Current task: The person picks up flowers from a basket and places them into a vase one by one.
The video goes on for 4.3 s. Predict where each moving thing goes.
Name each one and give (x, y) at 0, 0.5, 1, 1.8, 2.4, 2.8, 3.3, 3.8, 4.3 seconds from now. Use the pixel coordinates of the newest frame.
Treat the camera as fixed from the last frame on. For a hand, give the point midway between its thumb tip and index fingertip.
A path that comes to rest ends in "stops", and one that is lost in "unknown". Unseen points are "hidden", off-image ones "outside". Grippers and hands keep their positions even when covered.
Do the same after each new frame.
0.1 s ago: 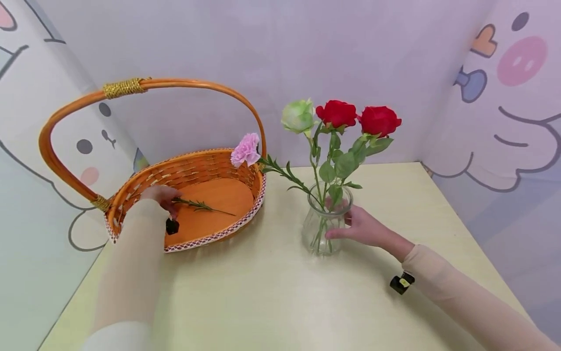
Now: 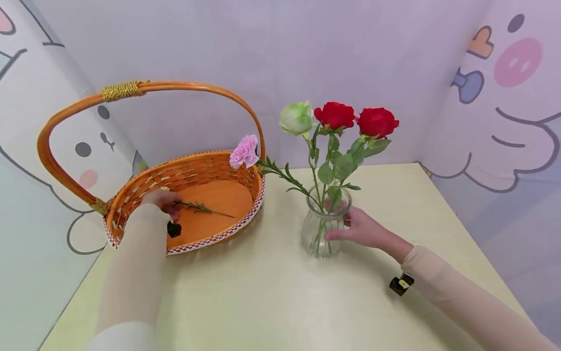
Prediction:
yellow carnation: (188, 206) (188, 203) (192, 188) (198, 174) (214, 192) (225, 193) (253, 178) (266, 162) (313, 193)
left hand: (179, 202) (181, 197) (181, 181) (186, 168) (206, 188) (217, 188) (250, 177) (270, 157) (317, 178)

